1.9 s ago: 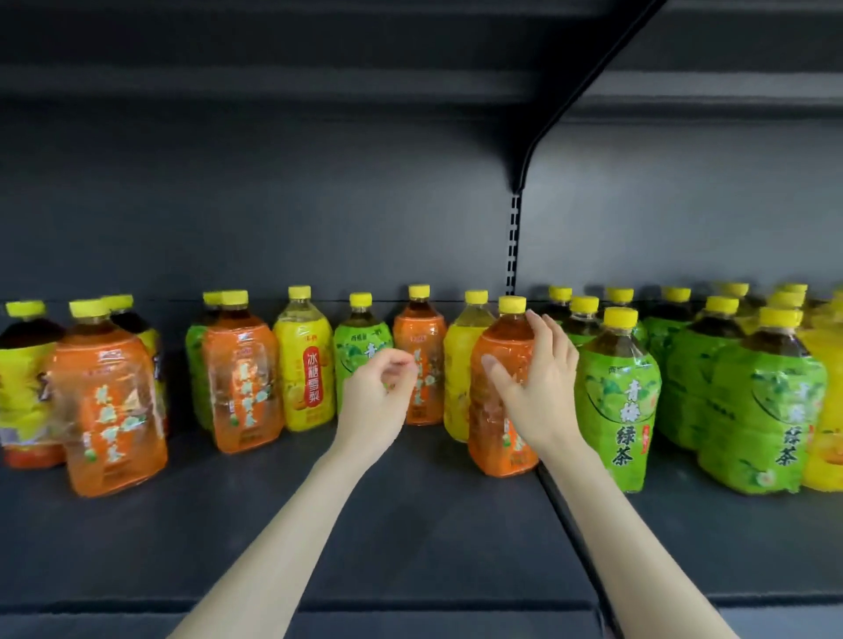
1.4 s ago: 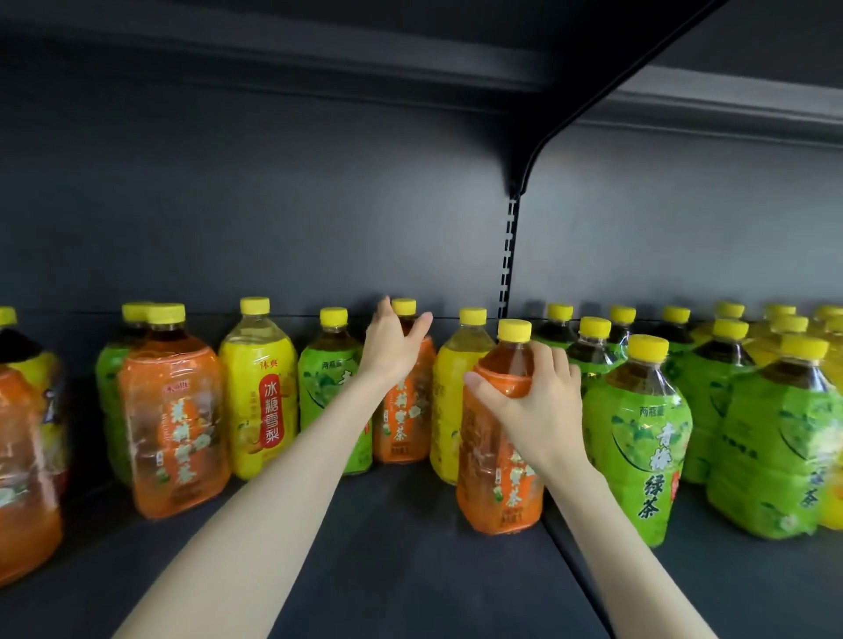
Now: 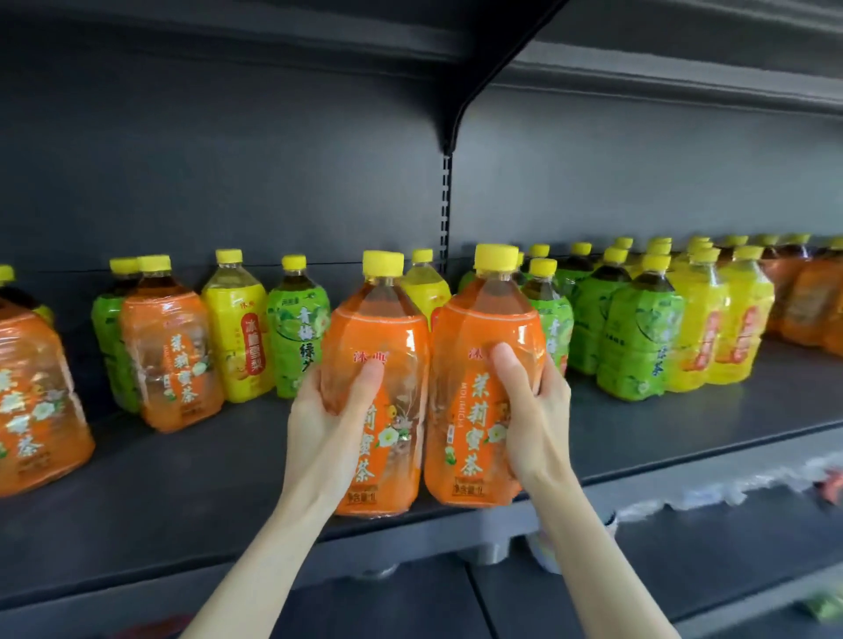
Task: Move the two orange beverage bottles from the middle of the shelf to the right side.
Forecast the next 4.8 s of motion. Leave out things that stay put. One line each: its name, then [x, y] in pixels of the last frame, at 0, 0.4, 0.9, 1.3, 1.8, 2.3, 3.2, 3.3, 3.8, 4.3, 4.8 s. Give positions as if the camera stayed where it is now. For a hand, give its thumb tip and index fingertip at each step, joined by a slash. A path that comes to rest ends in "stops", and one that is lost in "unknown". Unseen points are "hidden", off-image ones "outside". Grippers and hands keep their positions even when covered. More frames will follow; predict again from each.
orange jasmine tea bottle: [375, 393] outside outside outside outside outside [808, 301] [818, 301] [837, 278] stops
orange jasmine tea bottle: [483, 385] outside outside outside outside outside outside outside outside outside outside
left hand: [377, 353]/[364, 350] outside/[809, 432] outside outside outside outside/[821, 292] [833, 286]/[767, 289] outside/[771, 292] outside outside/[841, 286] outside/[824, 291]
right hand: [496, 354]/[487, 348] outside outside outside outside outside outside outside outside outside outside

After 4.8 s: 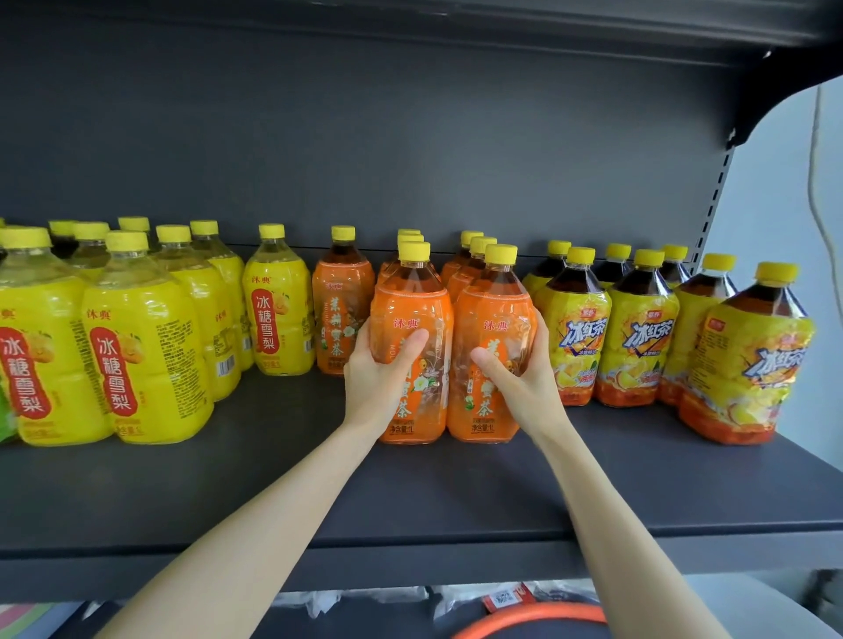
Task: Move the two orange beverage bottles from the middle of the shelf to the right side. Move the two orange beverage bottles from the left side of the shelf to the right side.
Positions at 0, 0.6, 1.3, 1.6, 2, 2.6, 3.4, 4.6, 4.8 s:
left hand: [426, 326]/[390, 314] [429, 341]/[386, 319] outside outside outside outside outside outside outside
right hand: [472, 352]/[522, 303] [472, 360]/[542, 312] [79, 368]/[103, 358] outside outside outside outside outside outside

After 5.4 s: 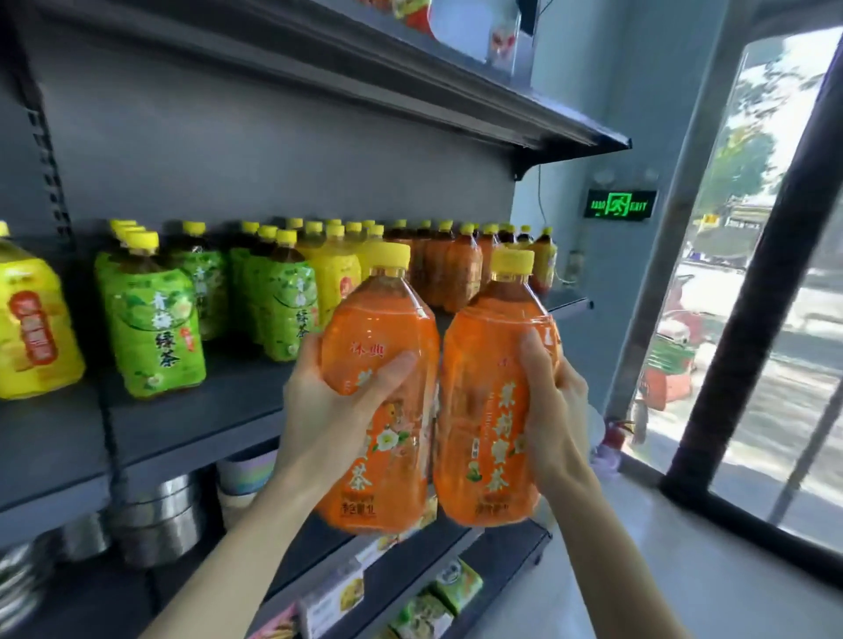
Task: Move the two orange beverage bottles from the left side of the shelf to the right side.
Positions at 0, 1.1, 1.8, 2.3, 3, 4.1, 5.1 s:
orange jasmine tea bottle: [498, 395] [551, 281] [499, 274] [498, 275] [496, 275] [470, 278] [445, 274]
orange jasmine tea bottle: [378, 395] [524, 282] [455, 273] [440, 270] [428, 265] [426, 246] [426, 246]
left hand: [410, 363]/[368, 327] [540, 263]/[503, 259] [458, 258]/[434, 252] [442, 256]/[420, 253] [431, 253]/[406, 251] [485, 263]/[457, 257] [457, 261]/[429, 256]
right hand: [524, 337]/[495, 356] [561, 253]/[547, 265] [514, 252]/[496, 253] [513, 253]/[493, 255] [512, 254]/[490, 259] [496, 255]/[483, 252] [474, 257]/[477, 237]

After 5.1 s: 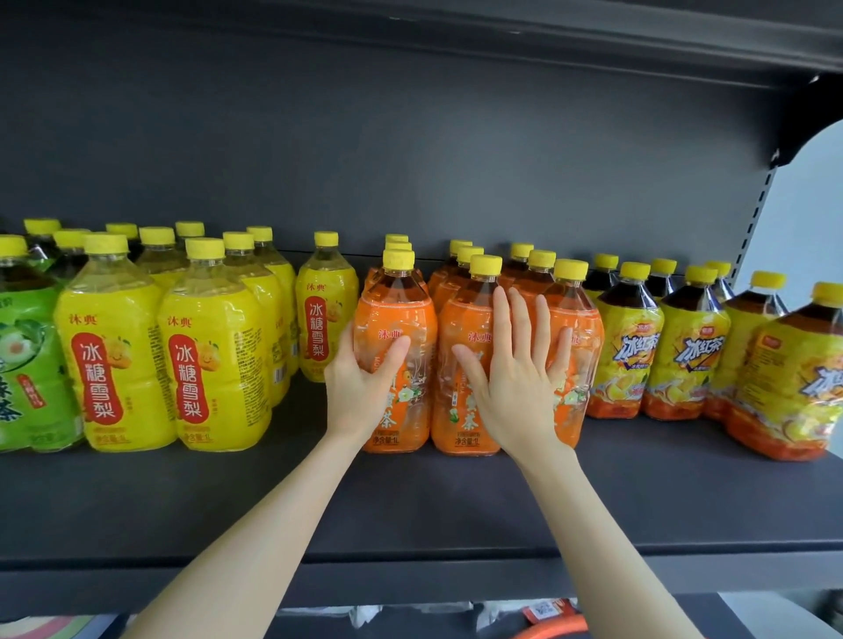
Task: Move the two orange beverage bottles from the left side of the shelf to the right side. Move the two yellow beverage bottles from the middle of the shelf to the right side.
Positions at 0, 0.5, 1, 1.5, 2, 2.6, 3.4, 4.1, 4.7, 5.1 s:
left hand: [405, 338]/[375, 314] [408, 339]/[375, 315] [308, 340]/[302, 331] outside outside outside outside outside outside outside
right hand: [463, 336]/[503, 290] [459, 336]/[502, 291] [407, 331]/[419, 315] outside outside outside outside outside outside outside

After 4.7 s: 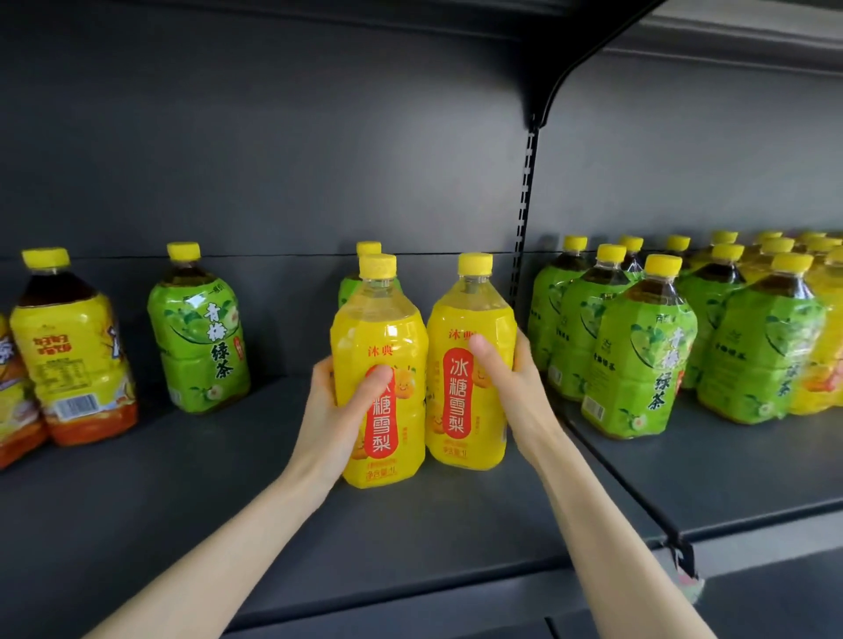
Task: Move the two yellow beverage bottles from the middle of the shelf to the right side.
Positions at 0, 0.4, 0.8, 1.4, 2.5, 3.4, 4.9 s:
yellow pear drink bottle: [379, 377] [409, 370] [788, 462] outside outside outside outside
yellow pear drink bottle: [470, 368] [521, 378] outside outside outside outside outside
left hand: [381, 367]/[360, 342] [396, 342]/[402, 327] [839, 434]/[770, 401] outside outside outside outside
right hand: [468, 339]/[494, 318] [547, 333]/[526, 331] outside outside outside outside outside

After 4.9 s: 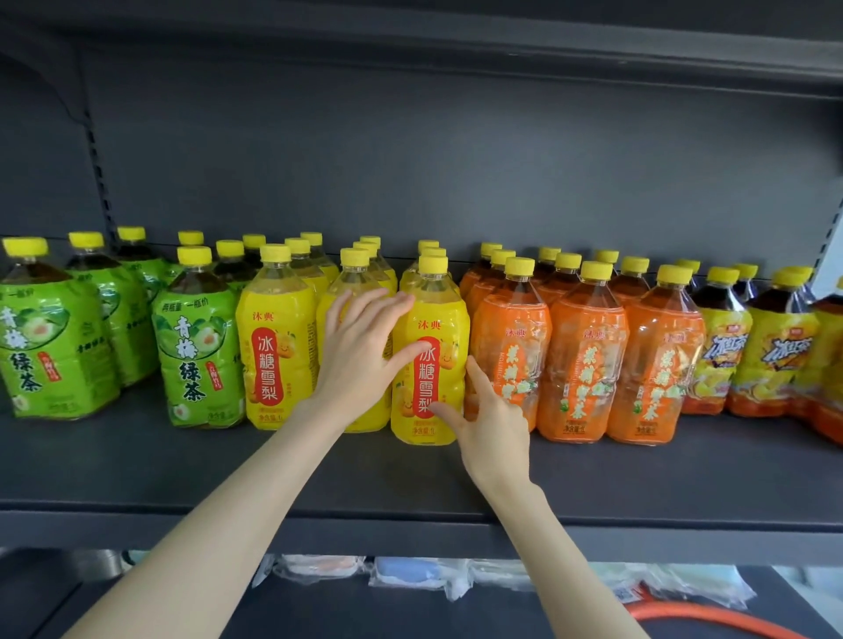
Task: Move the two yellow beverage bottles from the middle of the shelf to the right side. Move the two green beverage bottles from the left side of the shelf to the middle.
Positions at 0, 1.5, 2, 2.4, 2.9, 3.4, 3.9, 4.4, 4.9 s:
left hand: [431, 339]/[409, 298] [335, 359]/[299, 298] [330, 362]/[311, 309] [276, 347]/[276, 321] outside outside outside outside outside
right hand: [430, 397]/[472, 349] [373, 376]/[416, 305] [381, 382]/[416, 313] [356, 349]/[379, 320] outside outside outside outside outside

